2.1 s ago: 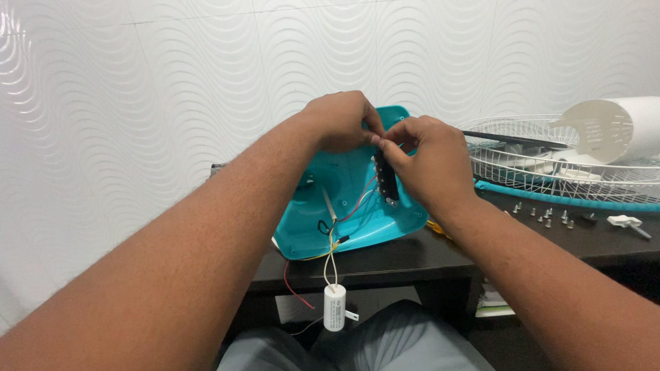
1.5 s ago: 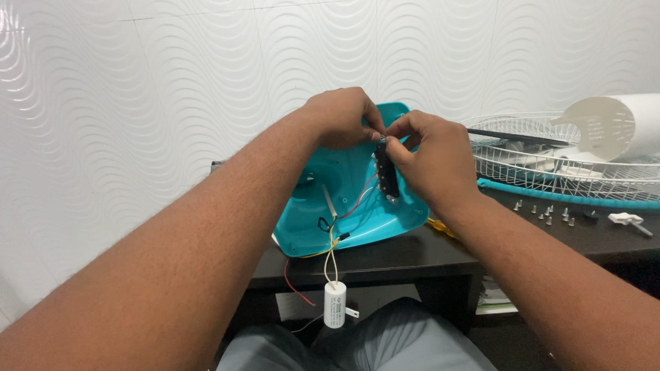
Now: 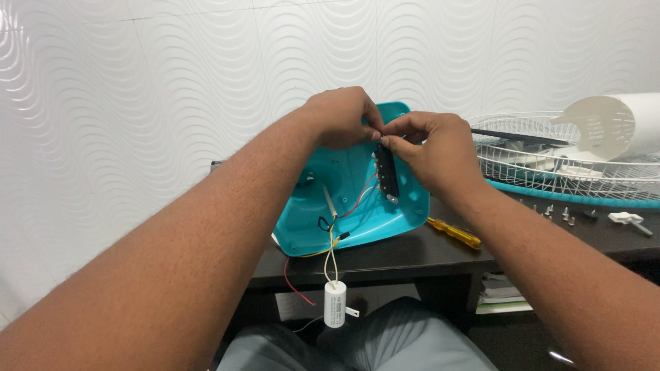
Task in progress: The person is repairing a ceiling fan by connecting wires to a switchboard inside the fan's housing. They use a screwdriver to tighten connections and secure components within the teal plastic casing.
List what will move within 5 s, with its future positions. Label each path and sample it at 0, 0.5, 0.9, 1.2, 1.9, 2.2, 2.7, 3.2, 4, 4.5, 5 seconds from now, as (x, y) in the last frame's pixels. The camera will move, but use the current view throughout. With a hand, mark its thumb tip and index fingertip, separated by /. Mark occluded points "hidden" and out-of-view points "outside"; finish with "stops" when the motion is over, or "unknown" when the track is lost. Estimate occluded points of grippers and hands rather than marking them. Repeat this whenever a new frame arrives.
yellow-handled screwdriver: (452, 232) (452, 232) (452, 232) (452, 232) (452, 232) (452, 232) (452, 232) (452, 232) (433, 224) (457, 146) (431, 140)
right hand: (386, 142)/(386, 134) (376, 142)/(391, 142) (379, 143)/(384, 136) (386, 145)/(383, 135) (379, 139)/(391, 138) (383, 131)/(394, 135) (379, 136)/(393, 140) (379, 135)/(394, 145) (431, 229)/(442, 227) (440, 146)/(437, 140) (416, 148)/(424, 130)

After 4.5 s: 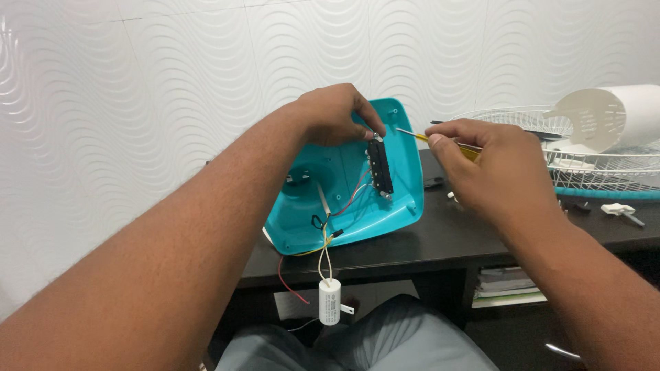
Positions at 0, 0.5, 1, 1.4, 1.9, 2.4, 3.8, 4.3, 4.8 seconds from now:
yellow-handled screwdriver: (452, 144) (427, 138) (425, 136) (416, 127) (416, 113) (421, 119) (408, 120) (406, 121) (411, 114)
left hand: (370, 140)/(381, 135) (372, 143)/(379, 135) (372, 143)/(379, 135) (362, 146)/(377, 135) (368, 154)/(375, 136) stops
right hand: (435, 143)/(433, 137) (412, 146)/(420, 127) (404, 138)/(416, 129) (403, 135)/(424, 109) (397, 114)/(420, 101) (403, 114)/(430, 106) (402, 109)/(426, 116) (403, 120)/(426, 125) (404, 115)/(425, 109)

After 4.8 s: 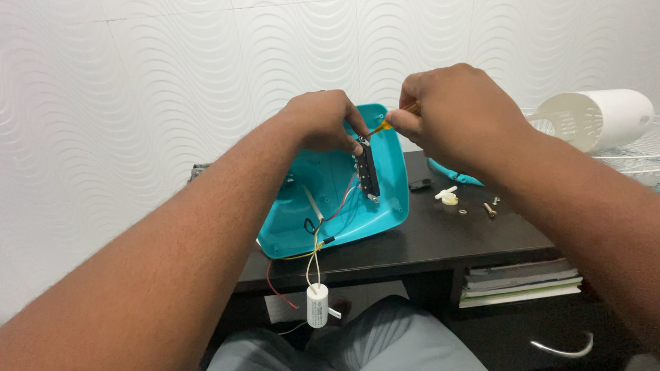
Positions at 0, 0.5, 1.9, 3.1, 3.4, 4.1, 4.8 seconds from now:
yellow-handled screwdriver: (396, 118) (391, 120) (375, 136) hidden hidden (421, 211) (418, 210)
right hand: (392, 118)/(413, 112) (384, 126)/(400, 111) (382, 132)/(399, 132) (381, 144)/(398, 137) (381, 151)/(405, 156) (410, 213)/(410, 199) (408, 219)/(400, 200)

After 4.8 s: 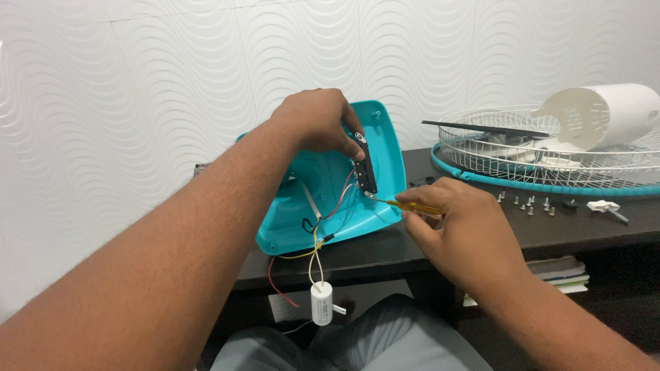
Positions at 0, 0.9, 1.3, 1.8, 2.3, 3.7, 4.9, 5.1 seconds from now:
yellow-handled screwdriver: (417, 207) (414, 207) (395, 203) (392, 202) (381, 199) (385, 202) (400, 192) (417, 150)
left hand: (357, 164)/(355, 138) (357, 164)/(356, 137) (356, 164)/(355, 139) (356, 165)/(356, 138) (357, 167)/(357, 142) (356, 167)/(356, 142) (355, 144)/(357, 139) (353, 144)/(358, 138)
right hand: (407, 216)/(400, 197) (405, 217)/(399, 198) (393, 205)/(398, 199) (389, 209)/(398, 198) (390, 197)/(410, 206) (389, 201)/(384, 218) (406, 193)/(396, 202) (405, 154)/(409, 146)

